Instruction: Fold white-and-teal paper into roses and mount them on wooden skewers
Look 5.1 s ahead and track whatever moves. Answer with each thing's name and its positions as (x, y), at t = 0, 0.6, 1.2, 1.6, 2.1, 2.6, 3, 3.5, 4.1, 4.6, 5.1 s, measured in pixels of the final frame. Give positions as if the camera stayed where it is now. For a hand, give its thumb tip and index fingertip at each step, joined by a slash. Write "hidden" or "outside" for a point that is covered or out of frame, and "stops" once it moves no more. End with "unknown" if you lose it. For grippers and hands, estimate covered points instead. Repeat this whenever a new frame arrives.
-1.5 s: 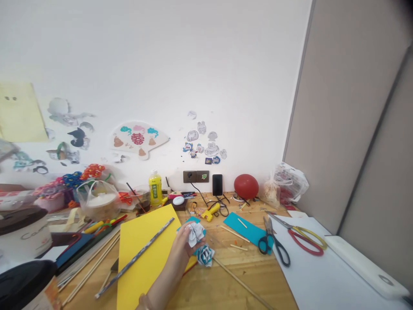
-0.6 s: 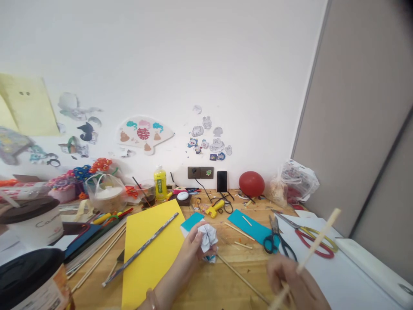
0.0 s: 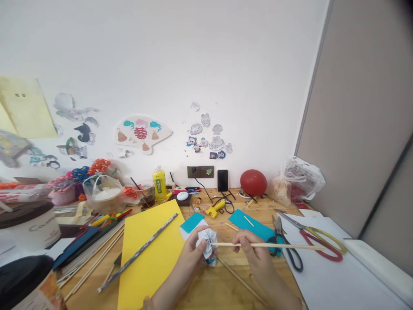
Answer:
white paper rose: (207, 243) (205, 239) (205, 241) (197, 231) (190, 228) (181, 223) (204, 219) (224, 217) (227, 222) (213, 197) (205, 195)
long wooden skewer: (268, 245) (268, 261) (257, 252) (243, 237) (234, 238) (226, 243) (231, 241) hidden hidden (236, 233) (233, 236)
left hand: (207, 239)/(209, 230) (212, 244)/(207, 231) (214, 244)/(208, 232) (205, 234)/(200, 223) (197, 230)/(193, 218) (185, 236)/(186, 208) (216, 243)/(207, 192) (243, 242)/(222, 189) (246, 243)/(225, 193) (228, 212)/(210, 175) (217, 199)/(209, 173)
right hand: (241, 237)/(235, 250) (230, 244)/(229, 254) (225, 243)/(222, 250) (260, 223)/(251, 221) (238, 239)/(239, 248) (230, 245)/(228, 257) (232, 245)/(225, 253) (238, 240)/(228, 252) (243, 244)/(235, 262) (241, 236)/(232, 255) (237, 238)/(230, 258)

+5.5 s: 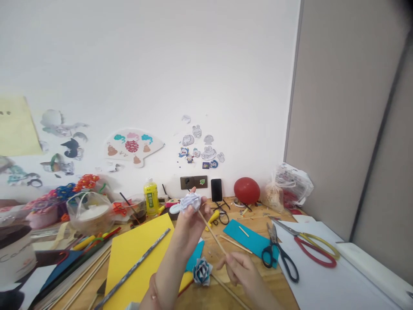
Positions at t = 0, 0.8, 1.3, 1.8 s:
white paper rose: (190, 203) (208, 196) (205, 196) (202, 194)
long wooden skewer: (223, 250) (223, 262) (227, 256) (222, 257)
left hand: (194, 205)/(198, 190) (217, 206)/(224, 211) (214, 206)/(223, 207) (214, 205)/(217, 211)
right hand: (227, 253)/(218, 272) (228, 280)/(212, 295) (235, 276)/(214, 287) (225, 281)/(209, 285)

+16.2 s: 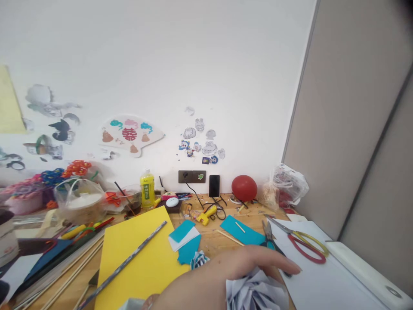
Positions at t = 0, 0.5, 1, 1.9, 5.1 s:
white paper rose: (256, 294) (243, 262) (236, 242) (221, 223) (224, 225)

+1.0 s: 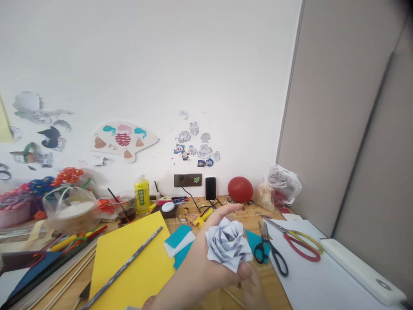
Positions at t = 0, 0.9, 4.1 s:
white paper rose: (228, 244) (215, 226) (217, 228)
left hand: (249, 278)/(241, 209) (239, 243)/(221, 193) (237, 253)/(223, 231)

